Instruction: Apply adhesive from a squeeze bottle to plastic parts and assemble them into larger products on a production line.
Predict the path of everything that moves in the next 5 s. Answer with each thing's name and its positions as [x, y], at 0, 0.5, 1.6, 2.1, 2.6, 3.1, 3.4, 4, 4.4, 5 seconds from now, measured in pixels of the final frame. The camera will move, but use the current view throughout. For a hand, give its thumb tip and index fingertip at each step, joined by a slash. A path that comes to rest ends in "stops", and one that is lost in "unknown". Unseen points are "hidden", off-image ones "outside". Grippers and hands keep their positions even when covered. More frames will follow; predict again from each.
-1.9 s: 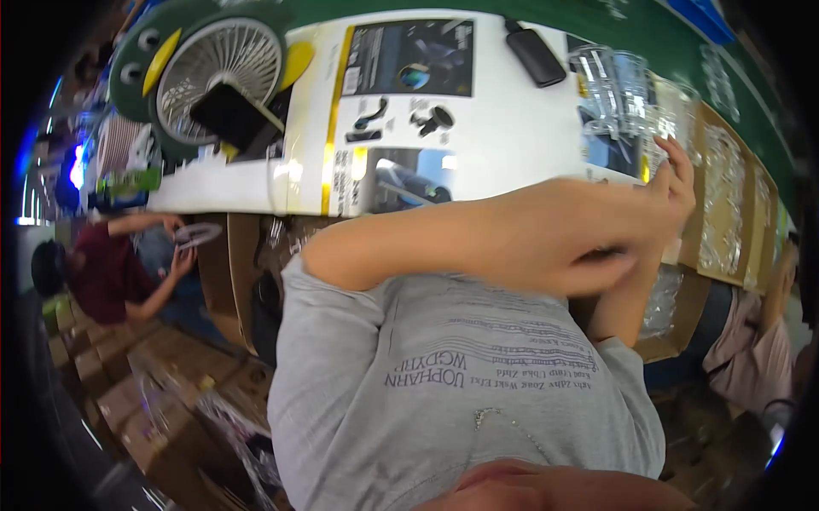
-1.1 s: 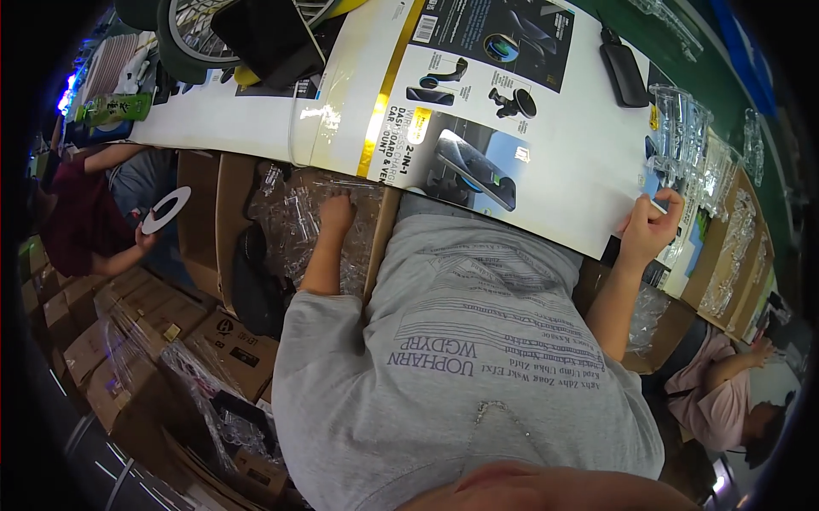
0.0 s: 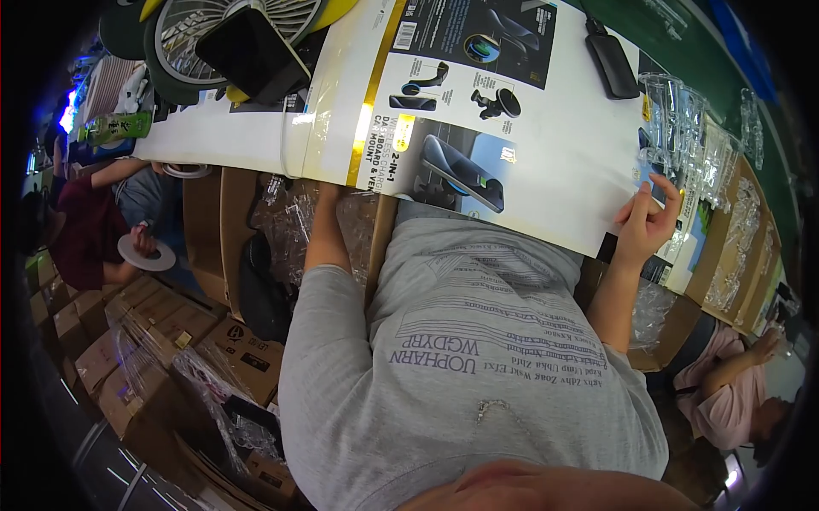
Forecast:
bunch of clear plastic leg parts: hidden hidden hidden [285, 254] [381, 33] [399, 11] [407, 11] [443, 29] [469, 19] [478, 18]
left hand: [354, 164]/[346, 151] [318, 191]/[321, 200] [329, 227]/[328, 215] [267, 250]/[267, 244] [313, 90]/[317, 65] [373, 41]/[376, 32] [372, 50]/[367, 38] [373, 35]/[391, 3] [395, 48]/outside [502, 69]/[496, 10]
right hand: [647, 186]/[653, 176] [647, 189]/[650, 179] [637, 191]/[640, 179] [634, 192]/[632, 183] [638, 192]/[638, 183] [637, 199]/[638, 191] stops

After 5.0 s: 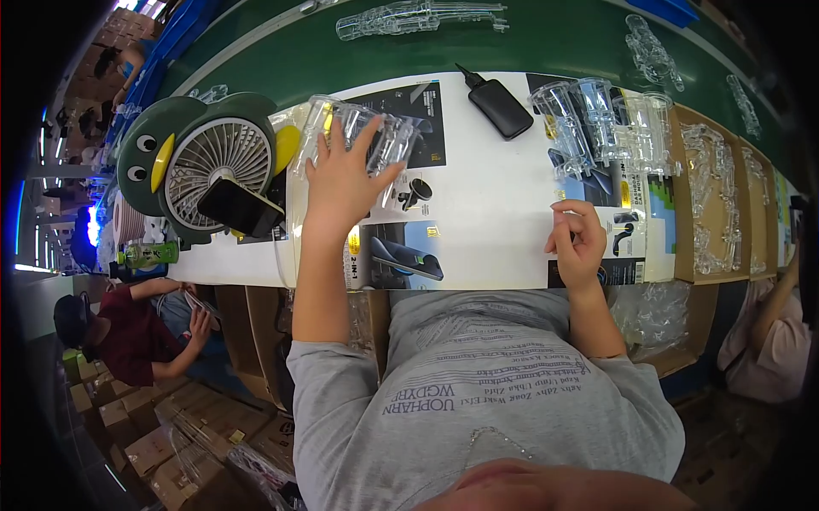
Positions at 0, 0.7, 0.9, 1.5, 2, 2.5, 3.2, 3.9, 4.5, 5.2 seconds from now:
black squeeze bottle of adhesive: [499, 107] [499, 107] [499, 107] [499, 107] [499, 107] [499, 107] [491, 93] [517, 81] [591, 95] [598, 130]
bunch of clear plastic leg parts: [358, 138] [317, 143] stops
clear plastic legs with round base: hidden [364, 143] [364, 143] [364, 143] [364, 143] [365, 139] [367, 132] [459, 128] [426, 133] [435, 157]
left hand: [399, 166]/[375, 119] [267, 204]/[229, 207] [255, 189]/[209, 188] [253, 188]/[215, 186] [293, 228]/[269, 226] [410, 147]/[418, 131] [356, 133]/[348, 114] [413, 158]/[458, 139] [450, 148]/[430, 107] [462, 168]/[441, 127]
right hand: [557, 214]/[555, 207] [553, 210]/[551, 201] [554, 206]/[550, 198] [560, 197]/[560, 189] [561, 197]/[559, 189] [553, 204]/[552, 194] [499, 124]/[491, 92] [513, 97]/[529, 65] [584, 86]/[593, 74] [598, 120]/[609, 82]

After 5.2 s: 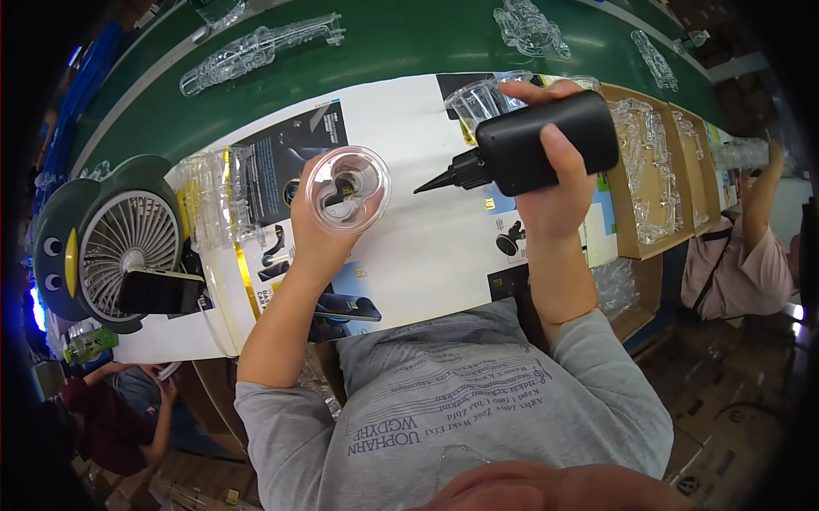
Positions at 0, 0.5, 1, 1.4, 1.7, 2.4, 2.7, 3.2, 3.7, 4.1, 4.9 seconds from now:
black squeeze bottle of adhesive: [537, 143] [524, 170] [520, 168] [518, 166] [522, 163] [529, 156] [532, 152] [539, 149] [546, 147] [548, 148] [556, 146]
clear plastic legs with round base: [348, 189] [361, 198] [363, 200] [361, 202] [362, 203] [363, 207] [365, 208] [373, 215] [373, 212] [370, 208] [374, 200]
left hand: [380, 198]/[349, 156] [386, 201]/[362, 158] stops
right hand: [538, 134]/[548, 84] [526, 165]/[540, 110] [523, 158]/[534, 107] [521, 156]/[531, 105] unknown

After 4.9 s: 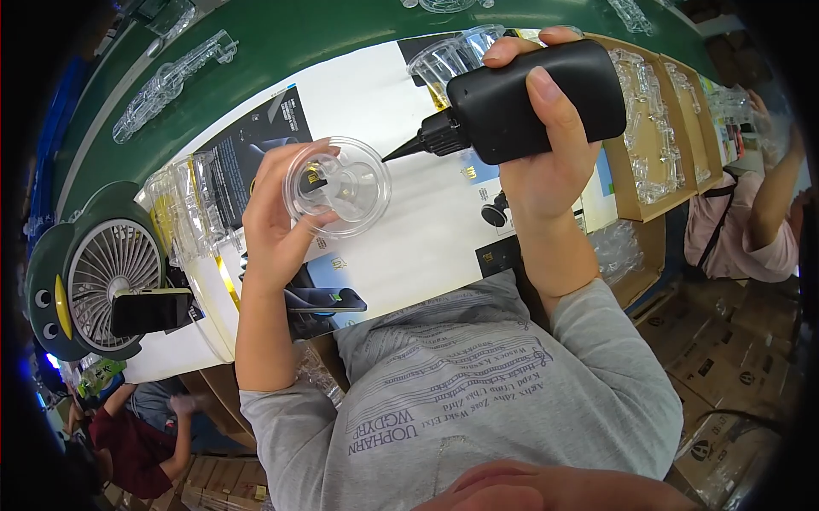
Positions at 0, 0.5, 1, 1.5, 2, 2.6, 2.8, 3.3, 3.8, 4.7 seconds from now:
black squeeze bottle of adhesive: [531, 102] [534, 104] [529, 107] [526, 111] [520, 118] [515, 124] [512, 127] [503, 132] [497, 139] [283, 142]
clear plastic legs with round base: [337, 188] [343, 195] [346, 208] [352, 223] [354, 244] [362, 260] [366, 264] [375, 271] [381, 274] [208, 191]
left hand: [343, 216]/[322, 153] [324, 208]/[309, 155] [323, 210]/[331, 164] [327, 222]/[340, 173] [329, 236]/[358, 197] [342, 243]/[374, 218] [349, 247]/[378, 223] [359, 249]/[389, 232] [366, 251]/[387, 245] [161, 182]/[174, 140]
right hand: [544, 82]/[543, 31] [551, 86]/[547, 31] [546, 88]/[542, 33] [544, 93]/[538, 34] [543, 102]/[530, 38] [537, 109]/[521, 41] [537, 115]/[518, 45] [528, 121]/[509, 50] [518, 132]/[497, 57] [304, 134]/[264, 134]

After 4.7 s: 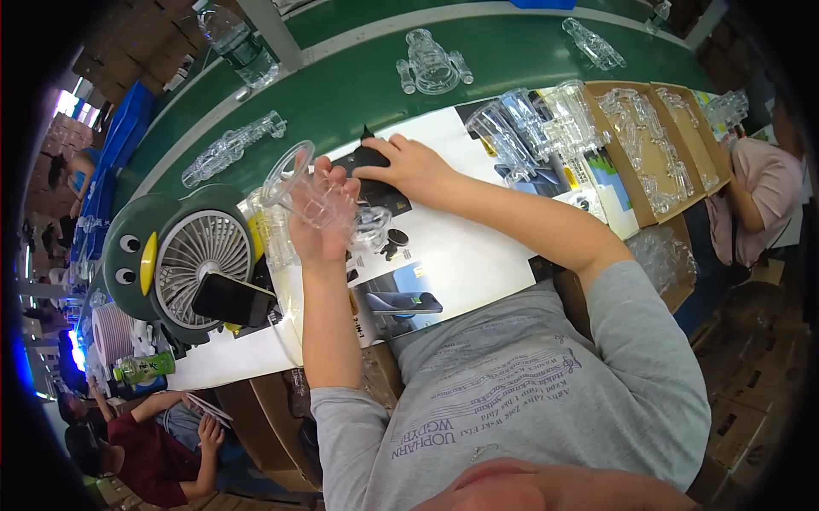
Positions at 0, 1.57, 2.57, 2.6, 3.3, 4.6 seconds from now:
black squeeze bottle of adhesive: [376, 176] hidden [365, 161] stops
clear plastic legs with round base: [322, 198] [393, 219] [430, 219] [430, 219] [441, 206] [479, 227]
clear plastic nutcracker body: [431, 64] [347, 163] [334, 195] [334, 196] [336, 204] [371, 255]
left hand: [284, 183]/[300, 154] [315, 169]/[328, 148] [252, 224]/[274, 165] [252, 223]/[274, 166] [263, 237]/[274, 173] [320, 361]/[255, 216]
right hand: [390, 174]/[360, 170] [418, 223]/[384, 191] [442, 256]/[428, 229] [442, 256]/[428, 229] [444, 260]/[425, 221] [436, 275]/[415, 226]

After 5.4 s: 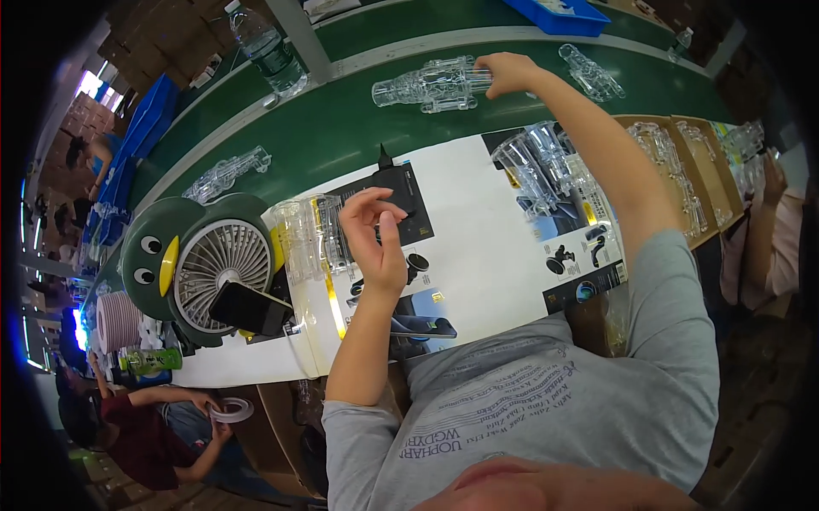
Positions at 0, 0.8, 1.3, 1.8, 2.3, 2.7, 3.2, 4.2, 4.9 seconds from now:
black squeeze bottle of adhesive: [392, 185] [392, 185] [411, 180] [439, 174] [503, 178] [493, 196] [496, 199] [510, 199] [549, 180]
clear plastic legs with round base: [484, 78] [510, 79] stops
clear plastic legs with round base: [330, 233] [323, 208] [312, 208] [308, 207] [325, 204] [369, 208] [376, 213] [366, 219] [388, 200]
left hand: [387, 212]/[373, 193] [329, 221]/[303, 201] [324, 215]/[300, 202] [318, 213]/[294, 201] [314, 187]/[322, 170] [356, 187]/[386, 167] [367, 189]/[386, 164] [357, 191]/[366, 172] [412, 215]/[377, 176]
right hand: [495, 94]/[480, 69] [428, 141]/[405, 134] [384, 193]/[371, 190] [435, 208]/[436, 152] [482, 194]/[507, 153] [472, 196]/[493, 169] [478, 200]/[497, 176] [489, 199]/[510, 178] [534, 183]/[540, 146]

